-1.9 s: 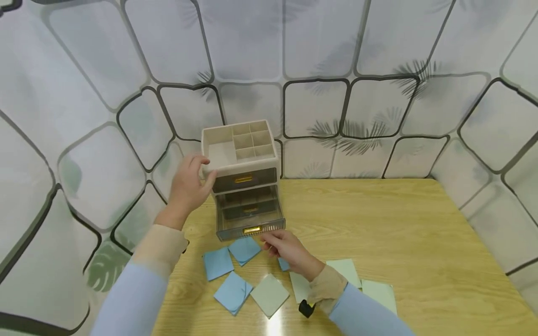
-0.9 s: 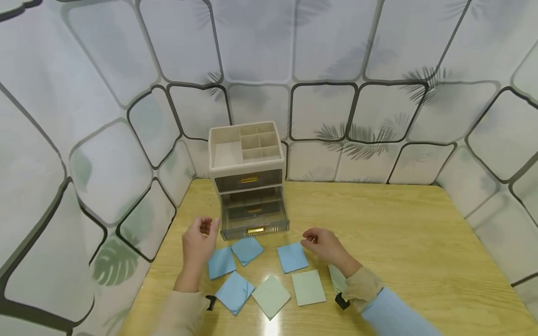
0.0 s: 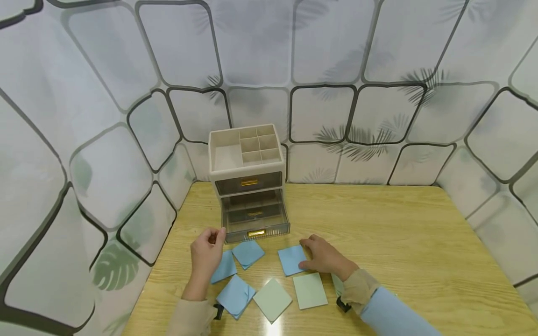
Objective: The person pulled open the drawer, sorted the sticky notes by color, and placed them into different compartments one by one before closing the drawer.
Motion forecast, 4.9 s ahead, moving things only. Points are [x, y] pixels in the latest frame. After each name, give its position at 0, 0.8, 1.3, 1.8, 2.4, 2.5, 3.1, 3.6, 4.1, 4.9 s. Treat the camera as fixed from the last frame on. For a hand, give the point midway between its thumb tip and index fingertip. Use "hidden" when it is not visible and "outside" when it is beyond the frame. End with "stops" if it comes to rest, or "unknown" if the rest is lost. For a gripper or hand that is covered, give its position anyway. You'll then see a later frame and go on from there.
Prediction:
blue sticky note pad: [293, 259] [294, 259] [295, 256] [300, 251] [310, 221] [310, 214] [283, 205] [270, 207] [260, 213] [253, 218]
right hand: [300, 254] [299, 255] [302, 248] [306, 240] [318, 212] [318, 206] [290, 194] [275, 196] [265, 203] [257, 211]

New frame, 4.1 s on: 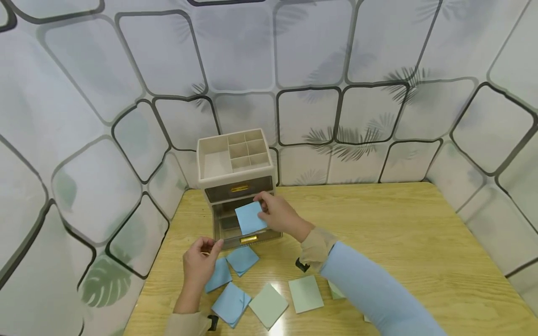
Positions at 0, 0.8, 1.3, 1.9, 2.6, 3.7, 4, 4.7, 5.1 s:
blue sticky note pad: [251, 217] [245, 223] [245, 225] stops
right hand: [256, 207] [248, 216] [250, 219] [258, 222] [253, 220] [256, 263] [253, 276] [239, 294] [243, 298]

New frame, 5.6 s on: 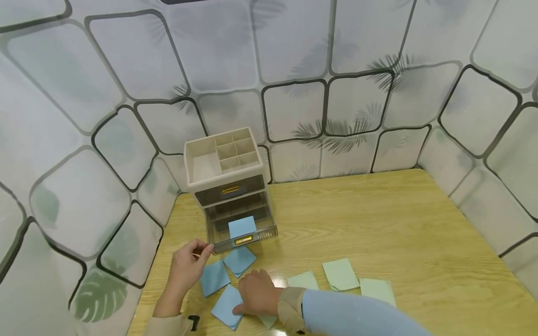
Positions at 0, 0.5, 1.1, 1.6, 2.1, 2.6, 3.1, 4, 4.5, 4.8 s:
blue sticky note pad: [230, 307] [229, 307] [228, 308] [226, 308] [233, 303] [243, 290] [250, 269] [252, 244] [247, 217] [245, 216]
right hand: [241, 305] [241, 304] [242, 302] [234, 299] [242, 294] [246, 281] [252, 260] [255, 234] [251, 204] [248, 201]

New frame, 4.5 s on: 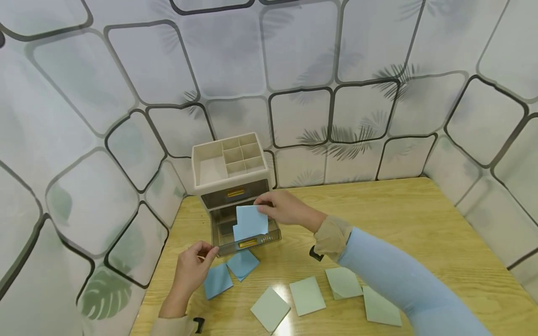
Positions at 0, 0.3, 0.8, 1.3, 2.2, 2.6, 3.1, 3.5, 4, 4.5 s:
blue sticky note pad: [252, 220] [250, 219] [248, 223] [243, 227] stops
right hand: [256, 207] [253, 204] [250, 209] [244, 213] [248, 219] [248, 220] [245, 224] [247, 220] [248, 215] [261, 215]

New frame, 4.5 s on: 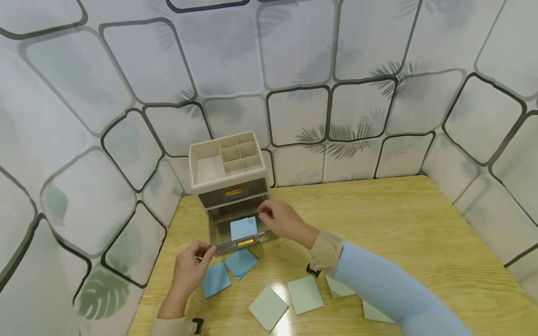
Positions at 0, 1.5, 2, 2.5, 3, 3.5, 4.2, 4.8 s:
right hand: [258, 214] [256, 268] [254, 263] stops

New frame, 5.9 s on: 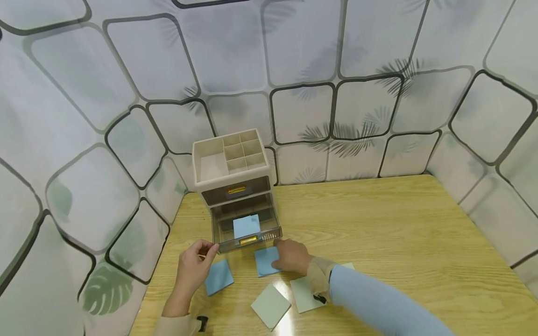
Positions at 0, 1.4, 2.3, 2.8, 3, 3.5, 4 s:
blue sticky note pad: [268, 261] [270, 261] [264, 266] [258, 248] [252, 231] [244, 213] [245, 219]
right hand: [275, 255] [274, 251] [268, 257] [261, 235] [257, 221] [249, 202] [248, 207]

